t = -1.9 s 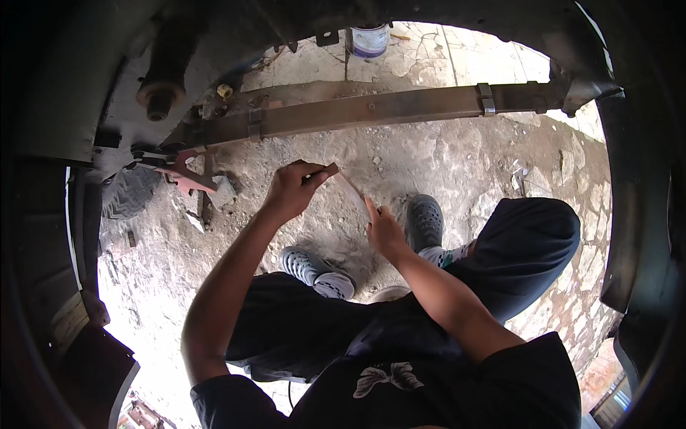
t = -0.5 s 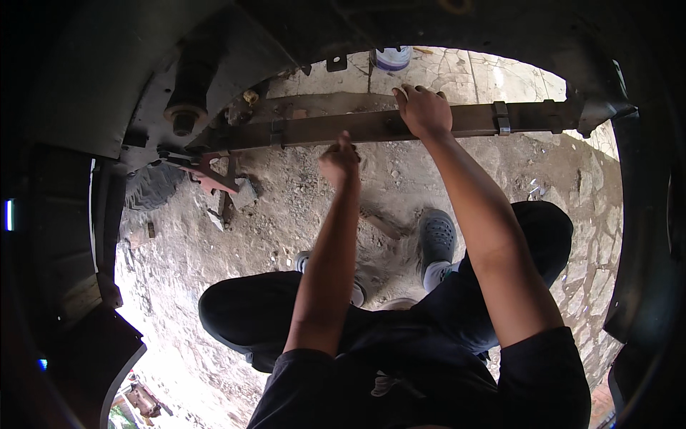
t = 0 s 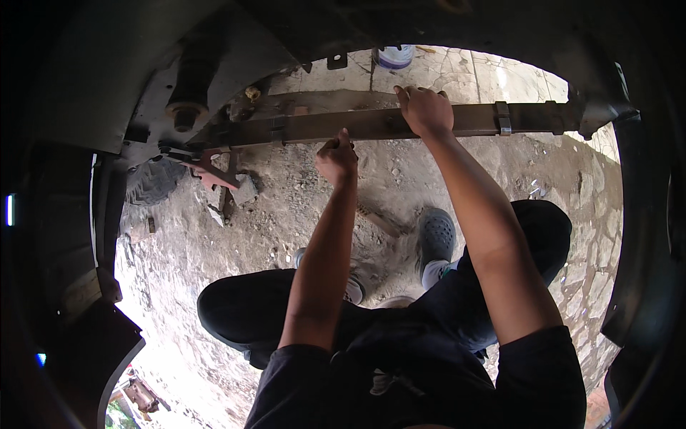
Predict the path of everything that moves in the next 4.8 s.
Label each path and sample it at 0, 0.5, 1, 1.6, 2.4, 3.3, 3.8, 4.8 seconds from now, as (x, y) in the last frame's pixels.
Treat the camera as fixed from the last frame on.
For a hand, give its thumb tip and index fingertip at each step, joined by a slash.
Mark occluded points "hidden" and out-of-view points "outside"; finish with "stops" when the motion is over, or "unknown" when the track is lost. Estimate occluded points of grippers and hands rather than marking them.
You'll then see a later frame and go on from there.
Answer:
small reddish-brown sandpaper piece: (343, 134) (359, 132) (365, 131) (345, 131) (341, 132) (313, 135) (295, 139) (340, 129)
left hand: (339, 130)/(341, 142) (358, 128)/(360, 143) (362, 126)/(364, 142) (343, 127)/(348, 143) (339, 127)/(345, 141) (312, 129)/(316, 144) (293, 134)/(300, 150) (339, 123)/(342, 139)

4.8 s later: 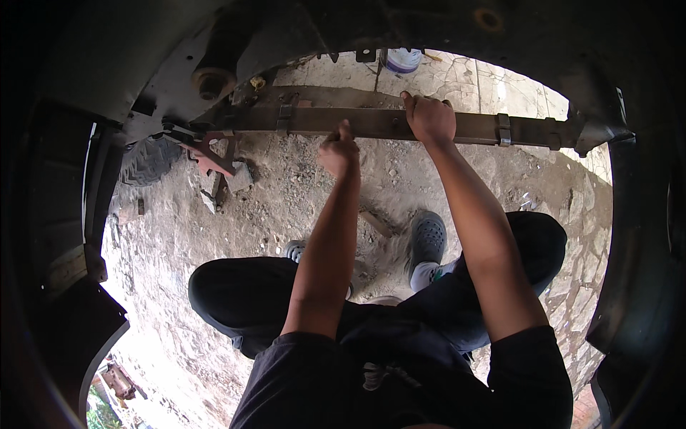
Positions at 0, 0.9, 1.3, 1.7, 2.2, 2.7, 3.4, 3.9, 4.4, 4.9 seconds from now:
small reddish-brown sandpaper piece: (344, 125) (292, 126) (366, 129) (361, 129) (359, 128) (367, 129) (384, 130) (377, 127) (316, 125) (305, 128)
left hand: (344, 119)/(344, 135) (296, 119)/(295, 138) (368, 124)/(367, 141) (362, 123)/(365, 140) (357, 124)/(358, 137) (364, 126)/(367, 140) (386, 127)/(384, 142) (376, 124)/(377, 139) (318, 120)/(321, 136) (307, 124)/(311, 140)

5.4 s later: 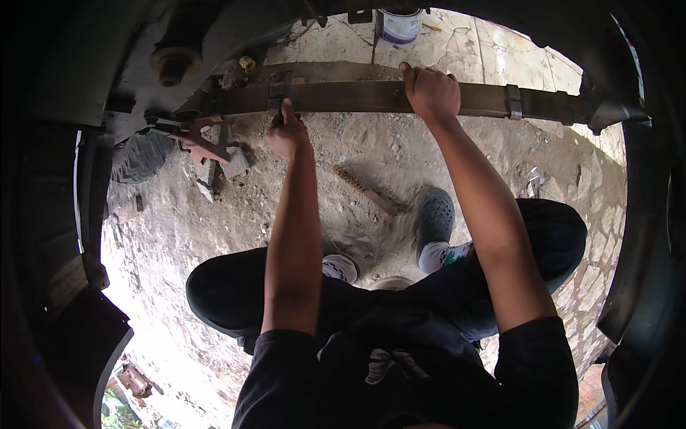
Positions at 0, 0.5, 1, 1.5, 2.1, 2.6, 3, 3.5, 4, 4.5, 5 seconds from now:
left hand: (286, 99)/(288, 113) (285, 101)/(274, 119) (288, 92)/(260, 121) (292, 94)/(264, 130) (303, 95)/(286, 120) (332, 90)/(313, 111) (359, 91)/(332, 107) (333, 92)/(292, 125) (295, 90)/(266, 122) (311, 81)/(278, 118) (336, 86)/(297, 108)

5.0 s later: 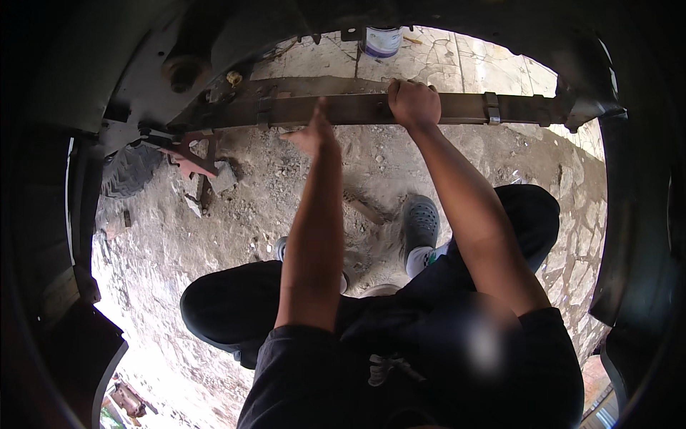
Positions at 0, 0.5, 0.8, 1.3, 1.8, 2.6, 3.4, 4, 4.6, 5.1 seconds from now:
left hand: (321, 100)/(284, 122) (346, 97)/(304, 133) (278, 101)/(233, 140) (314, 98)/(271, 133) (366, 93)/(333, 131) (334, 96)/(308, 123) (324, 104)/(301, 123) (337, 104)/(337, 118) (293, 184)/(309, 186) (281, 183)/(298, 184)
right hand: (396, 82)/(402, 97) (390, 79)/(399, 94) (392, 79)/(401, 94) (392, 81)/(403, 95) (391, 78)/(399, 74) (386, 77)/(394, 82) (392, 82)/(402, 97) (390, 78)/(400, 90) (363, 213)/(365, 196) (352, 219)/(363, 206)

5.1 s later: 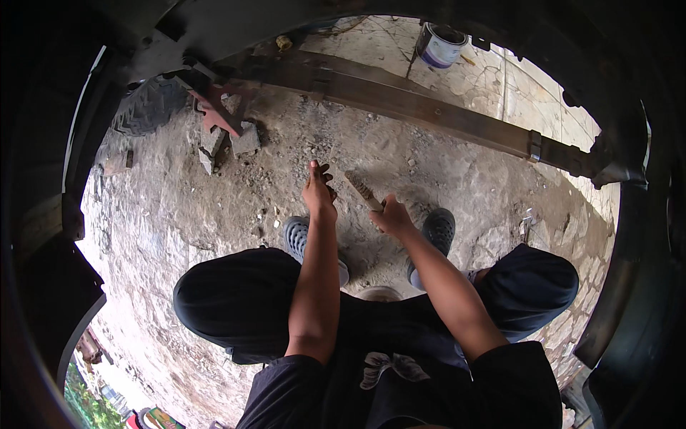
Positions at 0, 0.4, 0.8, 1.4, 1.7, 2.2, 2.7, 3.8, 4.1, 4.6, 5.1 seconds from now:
wooden-handled wire brush: (370, 198) (369, 131) (340, 88) (350, 72) (363, 108) (360, 117) (400, 129) (437, 107) (426, 139) (415, 117) (345, 88)
small reddish-brown sandpaper piece: (314, 164) (308, 158) (305, 164) (310, 163) (311, 164) (317, 163) (323, 159) (344, 160) (349, 155) (341, 153) (307, 153)
left hand: (312, 160)/(327, 165) (306, 156)/(323, 160) (301, 162)/(319, 168) (305, 161)/(321, 167) (309, 160)/(325, 168) (315, 159)/(332, 167) (321, 157)/(337, 165) (345, 156)/(358, 166) (349, 151)/(363, 162) (340, 151)/(356, 161) (304, 149)/(321, 153)
right hand: (371, 215)/(384, 204) (376, 172)/(387, 132) (347, 105)/(350, 65) (350, 113)/(356, 68) (372, 151)/(374, 108) (363, 154)/(370, 116) (399, 162)/(402, 127) (434, 140)/(437, 105) (421, 172)/(428, 135) (413, 146)/(424, 115) (361, 132)/(356, 91)

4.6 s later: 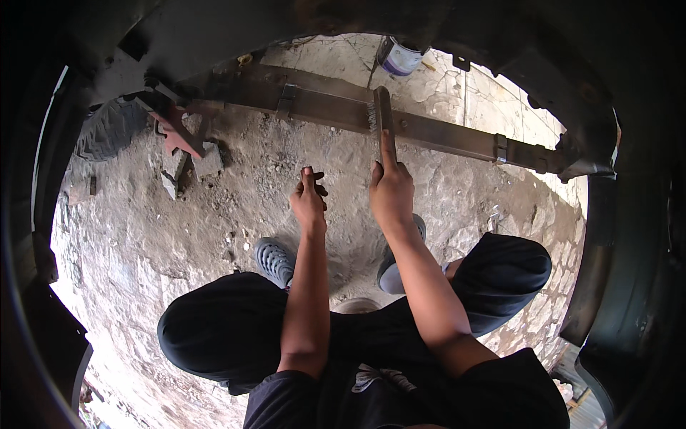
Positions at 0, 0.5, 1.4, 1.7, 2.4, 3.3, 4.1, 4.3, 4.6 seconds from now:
wooden-handled wire brush: (386, 133) (316, 106) (366, 123) (369, 134) (362, 205) (349, 210) stops
small reddish-brown sandpaper piece: (308, 171) (274, 173) (282, 174) (256, 172) (350, 164) (471, 136) (435, 138) (482, 144) (429, 138)
left hand: (307, 168)/(323, 177) (270, 170)/(288, 172) (277, 173)/(298, 174) (252, 170)/(276, 166) (343, 156)/(347, 153) (411, 144)/(417, 147) (407, 163)/(407, 179) (385, 159)/(388, 176) (388, 154)/(391, 173)
right hand: (381, 159)/(391, 128) (329, 149)/(323, 107) (358, 161)/(363, 115) (372, 177)/(373, 132) (366, 215)/(377, 194) (474, 152)/(472, 132) (443, 164)/(452, 132) (468, 171)/(480, 143) (437, 166)/(435, 138)

